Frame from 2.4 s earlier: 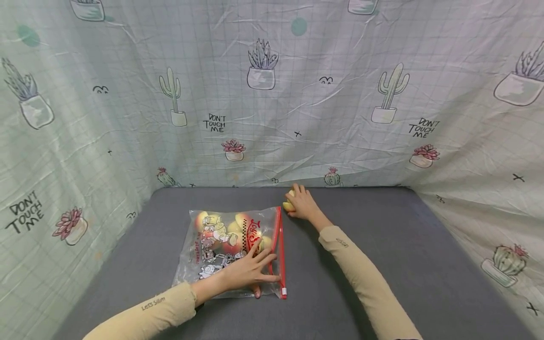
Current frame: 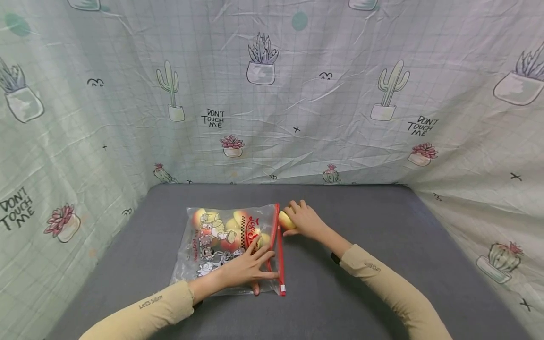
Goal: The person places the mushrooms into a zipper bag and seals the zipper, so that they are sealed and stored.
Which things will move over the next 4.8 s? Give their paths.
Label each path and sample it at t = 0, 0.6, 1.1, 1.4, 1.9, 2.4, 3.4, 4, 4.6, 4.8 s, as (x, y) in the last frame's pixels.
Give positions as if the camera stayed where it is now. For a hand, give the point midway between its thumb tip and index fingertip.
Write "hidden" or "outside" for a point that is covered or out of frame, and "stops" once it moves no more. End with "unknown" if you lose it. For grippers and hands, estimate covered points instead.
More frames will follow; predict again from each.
yellow and red toy mushroom: (288, 220) (287, 228) (284, 230) (284, 232) (285, 234) (284, 234) (279, 227) (275, 225) stops
right hand: (282, 224) (280, 233) (277, 235) (278, 237) (285, 233) (284, 233) (277, 228) stops

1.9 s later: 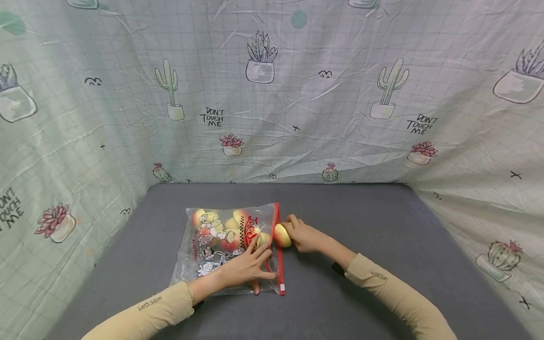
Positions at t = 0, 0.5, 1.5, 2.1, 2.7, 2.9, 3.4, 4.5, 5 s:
yellow and red toy mushroom: (285, 233) (283, 233) (279, 226) (275, 225) (272, 225) (272, 225) (271, 225) (270, 225) (267, 224)
right hand: (285, 233) (283, 232) (277, 227) (275, 226) (274, 226) (278, 226) (284, 237) stops

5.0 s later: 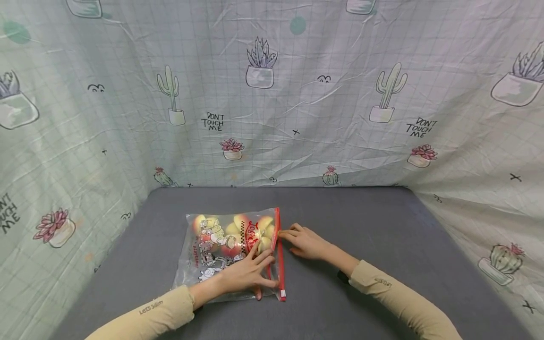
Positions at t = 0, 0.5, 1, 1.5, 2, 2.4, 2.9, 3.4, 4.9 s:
left hand: (269, 294) (269, 294) (268, 294) (269, 294) (272, 291) (272, 290) (274, 285) (272, 296) (273, 304)
right hand: (282, 243) (281, 242) (275, 242) (277, 243) (284, 242) (289, 247) (291, 255) (290, 269) (285, 297)

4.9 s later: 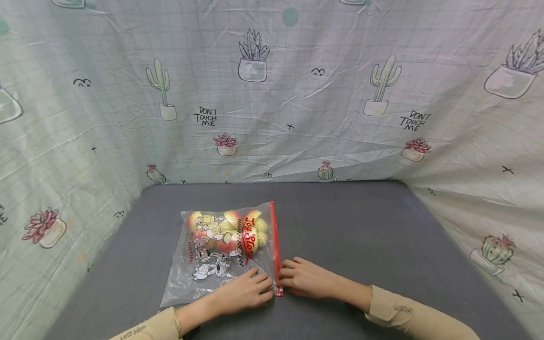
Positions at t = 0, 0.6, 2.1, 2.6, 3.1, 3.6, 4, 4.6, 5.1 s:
left hand: (268, 299) (269, 301) (278, 288) (277, 278) (275, 277) stops
right hand: (281, 292) (278, 293) (279, 281) (277, 277) (277, 277) (275, 275) (274, 274) (273, 269) (273, 266)

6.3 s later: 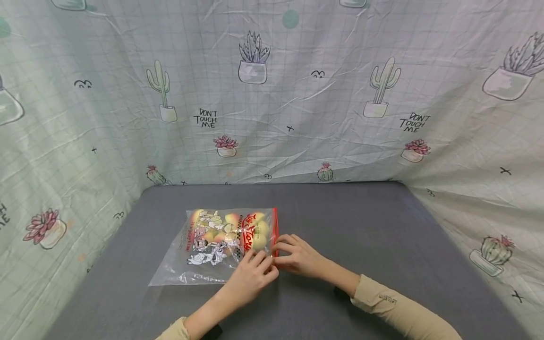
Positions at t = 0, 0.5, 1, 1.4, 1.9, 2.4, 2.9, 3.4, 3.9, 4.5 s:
right hand: (271, 267) (271, 265) (272, 261) (272, 256) (271, 253) (271, 249) (271, 245) (271, 241) (270, 238) (270, 234)

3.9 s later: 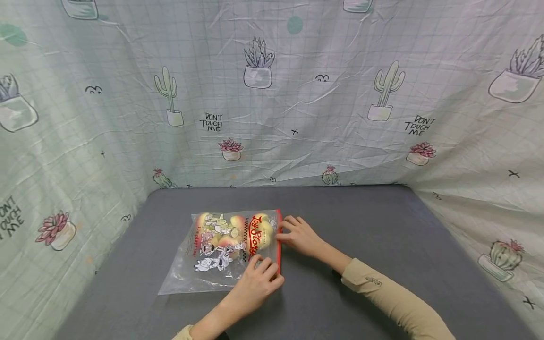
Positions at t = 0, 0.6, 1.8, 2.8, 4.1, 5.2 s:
right hand: (276, 241) (275, 237) (275, 228) (275, 222) (274, 214) (274, 210)

